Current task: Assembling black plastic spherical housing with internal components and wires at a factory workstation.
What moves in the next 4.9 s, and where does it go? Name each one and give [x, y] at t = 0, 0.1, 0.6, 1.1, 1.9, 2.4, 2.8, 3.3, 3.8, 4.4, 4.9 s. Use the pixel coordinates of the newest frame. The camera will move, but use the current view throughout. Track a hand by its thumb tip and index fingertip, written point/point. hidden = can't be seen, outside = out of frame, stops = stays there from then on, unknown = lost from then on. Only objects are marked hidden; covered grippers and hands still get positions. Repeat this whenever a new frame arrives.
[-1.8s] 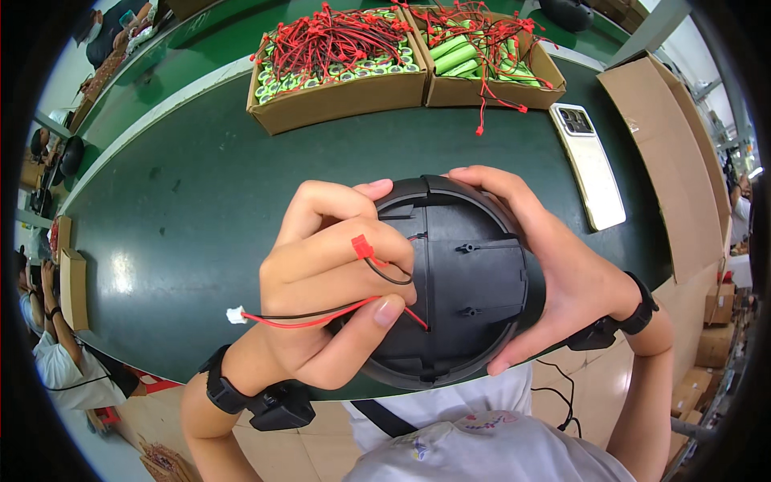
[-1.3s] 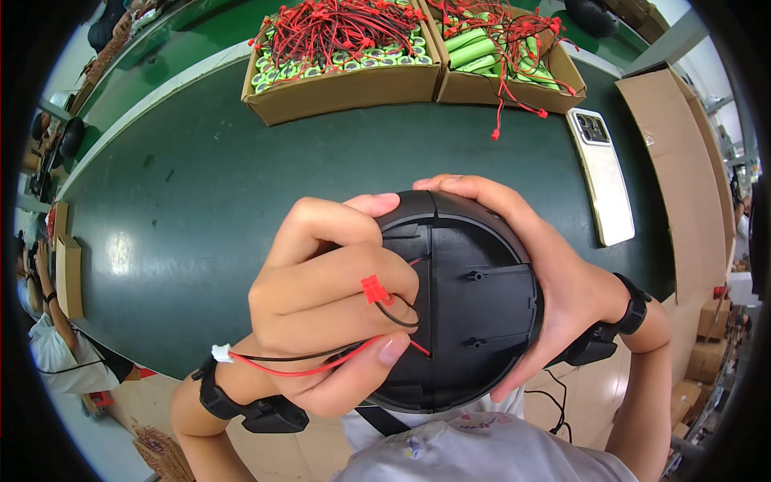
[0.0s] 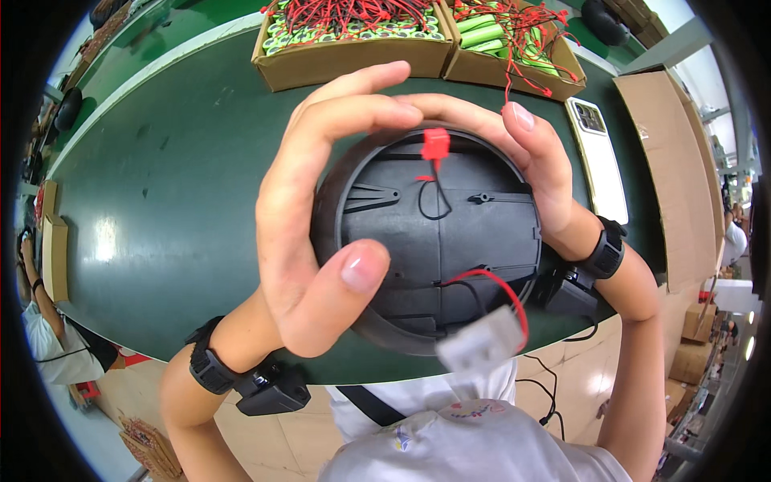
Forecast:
black spherical plastic housing with wires: [424, 239] [423, 243] [429, 239] [413, 229] [474, 156] [389, 159] [404, 172] hidden outside outside outside
black plastic half shell: [489, 239] [491, 242] [490, 234] [494, 212] hidden hidden hidden hidden hidden hidden hidden
left hand: [397, 299]/[382, 104] [397, 276]/[379, 106] [361, 203]/[385, 115] [187, 114]/[290, 53] [491, 296]/[334, 2] [341, 240]/[310, 45] [381, 251]/[347, 50] [384, 211]/[382, 121] [434, 207]/[390, 236] [452, 201]/[411, 223] [452, 178]/[410, 204]
right hand: [507, 93]/[391, 113] [503, 109]/[391, 121] [476, 132]/[394, 120] [475, 96]/[407, 107] [495, 117]/[406, 119] [575, 150]/[425, 102] [504, 335]/[432, 72] unknown

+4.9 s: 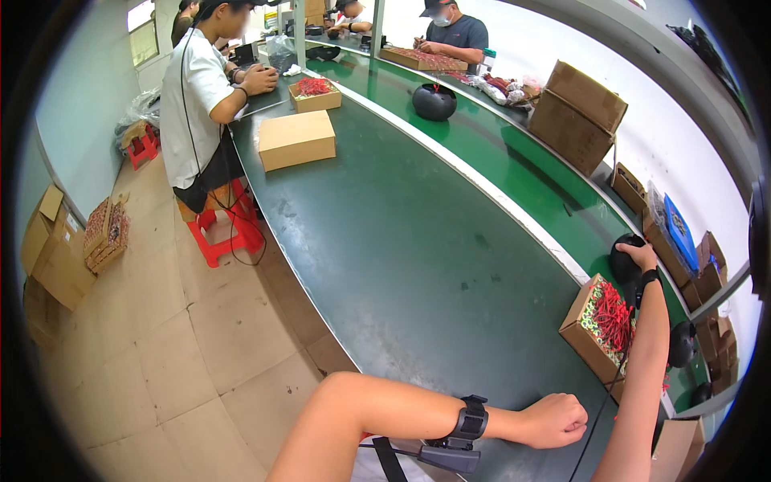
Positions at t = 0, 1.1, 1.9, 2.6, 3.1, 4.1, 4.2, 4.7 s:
black spherical plastic housing with wires: [628, 259] [655, 296] [655, 296] [655, 296] [655, 296] [660, 302] [658, 300] [701, 315]
left hand: [579, 427]/[557, 426] [542, 458]/[564, 444] [531, 444]/[553, 438] [548, 444]/[566, 441] [557, 452]/[572, 441] [551, 446]/[553, 454] [552, 446]/[554, 454] [573, 399]/[572, 399]
right hand: [619, 246]/[641, 246] [525, 469]/[527, 448] [517, 461]/[524, 436] [526, 472]/[532, 436] [532, 468]/[532, 443] [654, 293]/[667, 299] [656, 294]/[667, 301] [717, 344]/[716, 303]

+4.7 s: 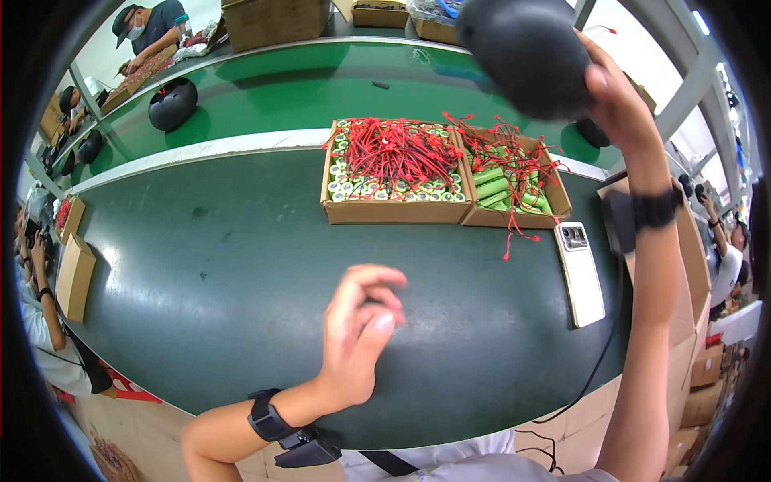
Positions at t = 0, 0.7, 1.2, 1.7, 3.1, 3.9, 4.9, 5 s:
black spherical plastic housing with wires: [528, 54] [411, 331] stops
left hand: [392, 305]/[413, 287] [367, 319]/[397, 246] [408, 331]/[396, 242] unknown
right hand: [596, 75]/[552, 33] [456, 396]/[442, 254] [484, 314]/[438, 243] [476, 305]/[435, 245] unknown

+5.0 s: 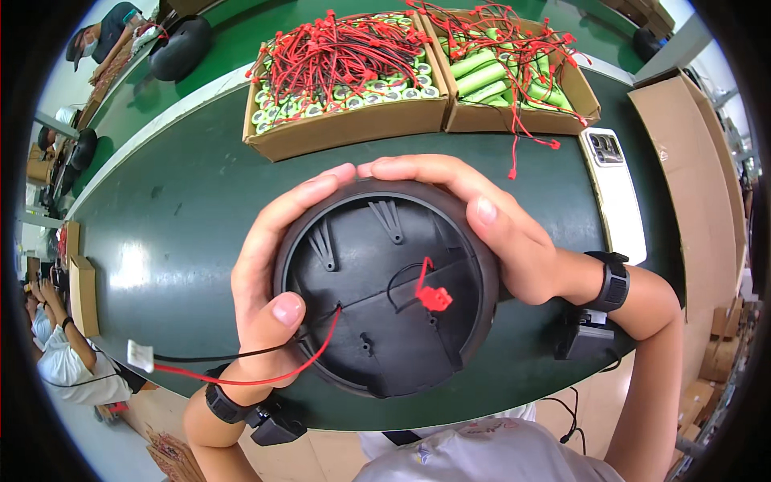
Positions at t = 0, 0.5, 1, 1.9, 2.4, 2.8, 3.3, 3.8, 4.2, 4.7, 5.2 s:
black spherical plastic housing with wires: [385, 287] [384, 290] [394, 288] [405, 275] [379, 260] [380, 260] [380, 274] [399, 291] [400, 292] [407, 308] [401, 301]
left hand: [300, 300]/[329, 173] [283, 272]/[349, 173] [309, 256]/[364, 173] [345, 237]/[365, 174] [275, 287]/[322, 147] [375, 357]/[318, 149] [387, 372]/[328, 161] [399, 385]/[359, 183] [400, 386]/[366, 189] [401, 396]/[387, 204] [396, 386]/[377, 191]
right hand: [498, 204]/[381, 167] [468, 197]/[394, 176] [488, 259]/[399, 162] [507, 299]/[424, 147] [485, 304]/[413, 136] [510, 220]/[407, 142] [476, 253]/[427, 189] [516, 162]/[490, 178] [510, 124]/[471, 150] [503, 144]/[459, 165] [519, 179]/[475, 153]

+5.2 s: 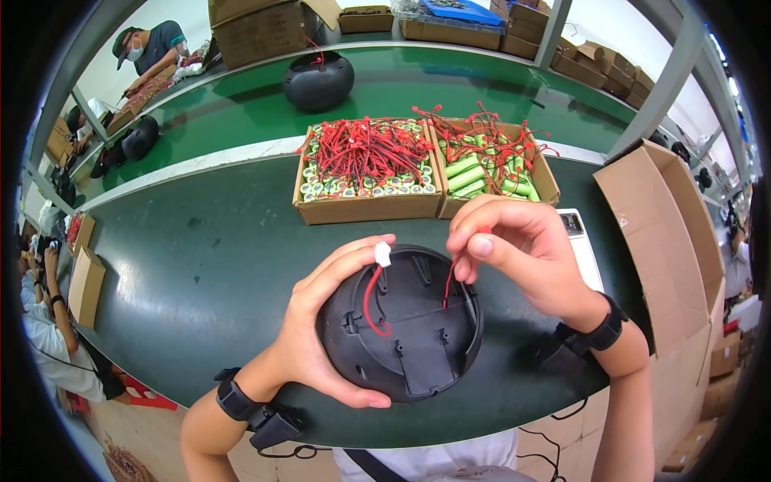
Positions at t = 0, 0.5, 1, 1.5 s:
left hand: [390, 395]/[392, 252] [388, 402]/[400, 259] [385, 398]/[396, 253] [370, 390]/[367, 235]
right hand: [474, 246]/[450, 232] [463, 319]/[460, 307] [454, 302]/[453, 294] [534, 258]/[520, 201]

